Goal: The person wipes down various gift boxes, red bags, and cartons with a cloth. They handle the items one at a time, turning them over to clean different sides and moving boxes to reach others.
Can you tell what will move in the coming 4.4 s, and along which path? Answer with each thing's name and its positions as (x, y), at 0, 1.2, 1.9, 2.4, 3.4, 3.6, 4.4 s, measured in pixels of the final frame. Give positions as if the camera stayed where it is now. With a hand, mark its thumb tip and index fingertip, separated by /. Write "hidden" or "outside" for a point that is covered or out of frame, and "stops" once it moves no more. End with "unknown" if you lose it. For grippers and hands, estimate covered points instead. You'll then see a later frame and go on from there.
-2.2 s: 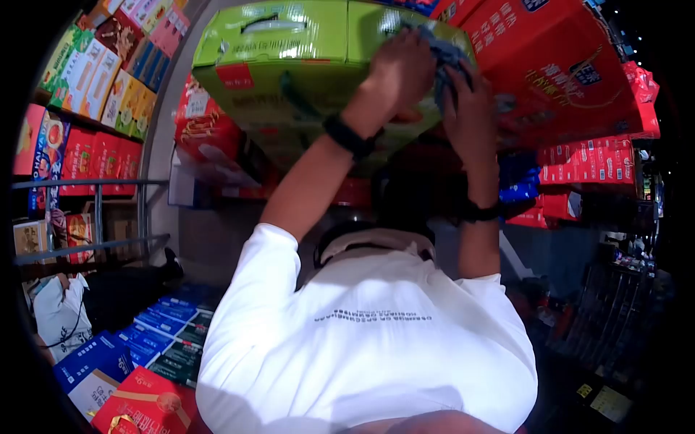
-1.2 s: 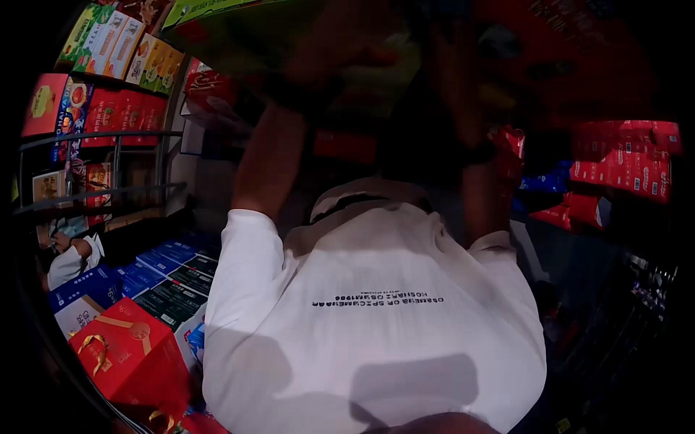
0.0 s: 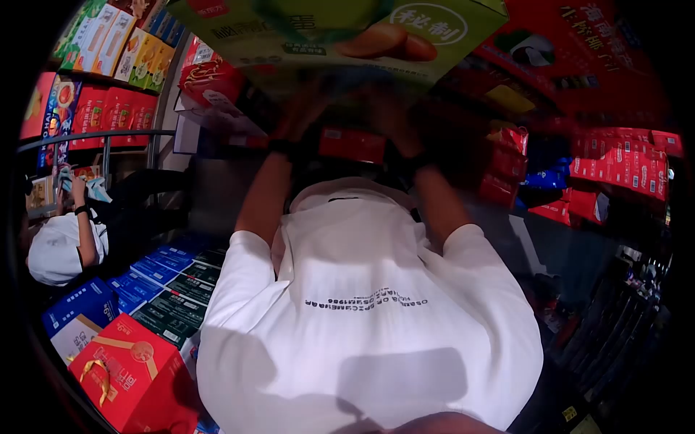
blue cleaning cloth: (353, 79) (319, 92) (272, 112) (287, 107) (323, 98) (317, 117) outside
left hand: (329, 85)/(320, 74) (301, 95)/(310, 88) (244, 98)/(250, 82) (313, 73)/(318, 41) (336, 68)/(334, 56) (319, 60)/(332, 63) (195, 53)/(218, 35)
right hand: (362, 106)/(357, 92) (321, 99)/(329, 83) (336, 91)/(344, 78) (334, 67)/(340, 47) (318, 119)/(327, 93) (349, 102)/(352, 89) outside

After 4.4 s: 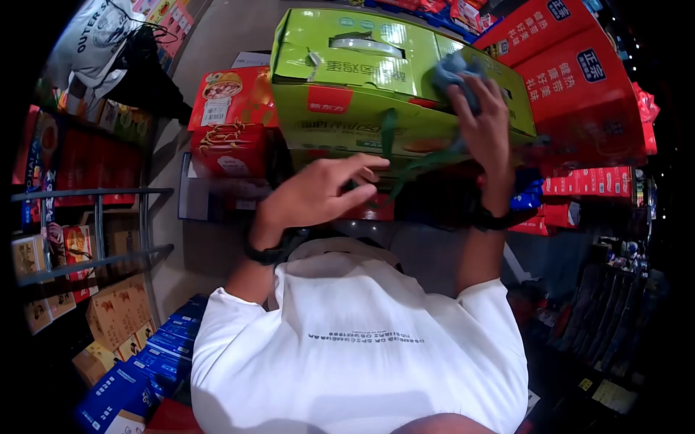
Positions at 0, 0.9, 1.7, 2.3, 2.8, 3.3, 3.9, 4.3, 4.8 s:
blue cleaning cloth: (456, 78) (481, 112) (479, 107) (507, 130) (362, 47) (464, 107) (471, 128) (459, 160) (410, 161)
left hand: (354, 172)/(364, 150) (310, 74)/(320, 65) (342, 100)/(322, 67) (341, 97)/(320, 67) (305, 89)/(304, 57) (465, 128)/(488, 92) (458, 140)/(455, 120) (451, 170)/(449, 153) (392, 165)/(389, 143)
right hand: (462, 88)/(465, 78) (479, 78)/(485, 79) (472, 85)/(475, 72) (520, 107)/(522, 105) (312, 77)/(324, 62) (473, 119)/(489, 101) (455, 145)/(475, 117) (463, 168)/(473, 154) (404, 166)/(415, 144)

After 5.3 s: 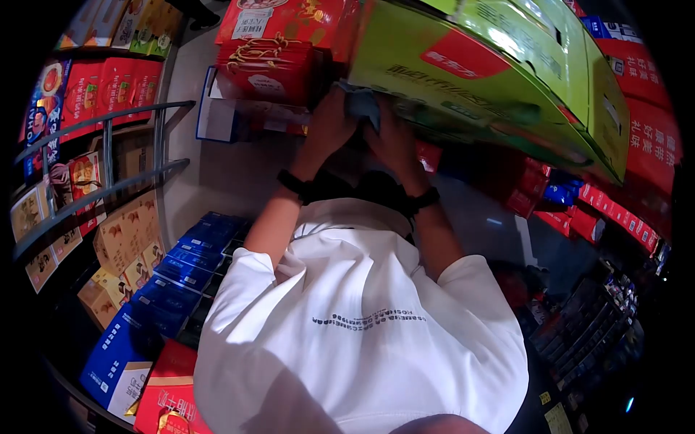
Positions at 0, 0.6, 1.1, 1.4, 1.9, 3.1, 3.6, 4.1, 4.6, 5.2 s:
blue cleaning cloth: (362, 104) (261, 56) (250, 71) (278, 82) (249, 86) (228, 78) (210, 94) (225, 101) (217, 67) (214, 89)
bunch of red gift bags with gold rope handles: (266, 67) (251, 63) (264, 81) (255, 89) (257, 97) (264, 90) (265, 64) stops
left hand: (352, 110)/(344, 87) (268, 69)/(262, 48) (245, 77)/(233, 56) (281, 97)/(276, 68) (250, 90)/(231, 70) (218, 78)/(222, 68) (193, 102)/(192, 91) (216, 106)/(218, 91) (204, 85)/(213, 70) (206, 81)/(210, 72)
right hand: (361, 120)/(371, 90) (286, 73)/(289, 45) (285, 92)/(286, 76) (302, 100)/(300, 86) (283, 110)/(285, 83) (295, 97)/(290, 74) (298, 66)/(299, 40) (209, 136)/(206, 122) (211, 84)/(217, 73) (217, 94)/(227, 88)

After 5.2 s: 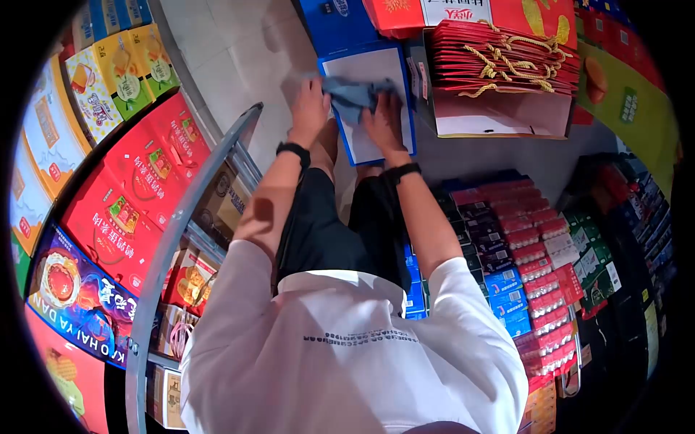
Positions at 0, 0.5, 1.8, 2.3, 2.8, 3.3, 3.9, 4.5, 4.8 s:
blue cleaning cloth: (356, 95) (376, 140) (366, 14) outside outside outside outside outside outside
left hand: (327, 87)/(324, 71) (370, 155)/(376, 142) outside outside outside outside outside outside outside
right hand: (366, 101)/(378, 86) (390, 163)/(399, 147) (346, 79)/(366, 44) (339, 10)/outside outside (352, 31)/(396, 1) outside unknown

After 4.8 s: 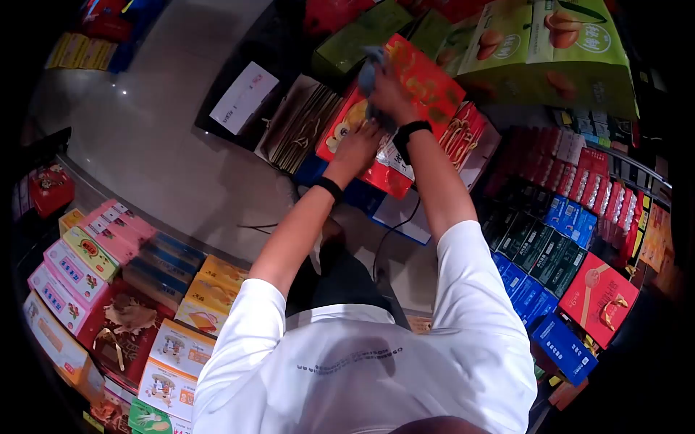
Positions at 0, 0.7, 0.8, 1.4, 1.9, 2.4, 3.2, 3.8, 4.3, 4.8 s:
blue cleaning cloth: (371, 81) (354, 122) (362, 135) (337, 132) (386, 184) (337, 142) (341, 142) (336, 144) (339, 171) (140, 170)
left hand: (378, 139)/(388, 120) (349, 174)/(344, 158) (357, 172)/(349, 164) (326, 146)/(318, 139) (373, 181)/(369, 180) (331, 156)/(336, 155) (326, 155)/(337, 150) (313, 142)/(323, 144) (325, 168)/(320, 160) (133, 161)/(131, 138)
right hand: (383, 76)/(391, 48) (348, 144)/(360, 114) (361, 164)/(375, 135) (332, 162)/(348, 125) (376, 207)/(392, 179) (340, 179)/(350, 144) (342, 176)/(356, 143) (350, 167)/(353, 142) (338, 195)/(346, 186) (144, 192)/(155, 168)

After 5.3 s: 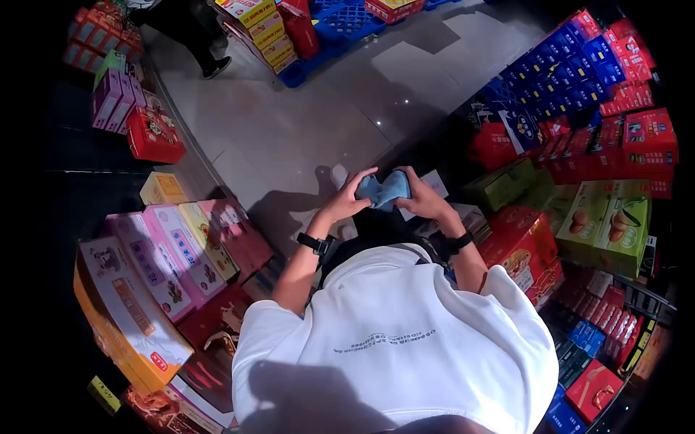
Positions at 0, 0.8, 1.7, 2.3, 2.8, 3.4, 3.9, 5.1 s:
blue cleaning cloth: (382, 190) (410, 45) outside outside outside outside outside outside
left hand: (368, 202)/(375, 170) (398, 42)/(397, 35) outside outside (387, 5)/(381, 4) outside (384, 4)/(379, 5) outside
right hand: (394, 198)/(393, 170) (429, 41)/(421, 43) outside outside outside outside outside outside

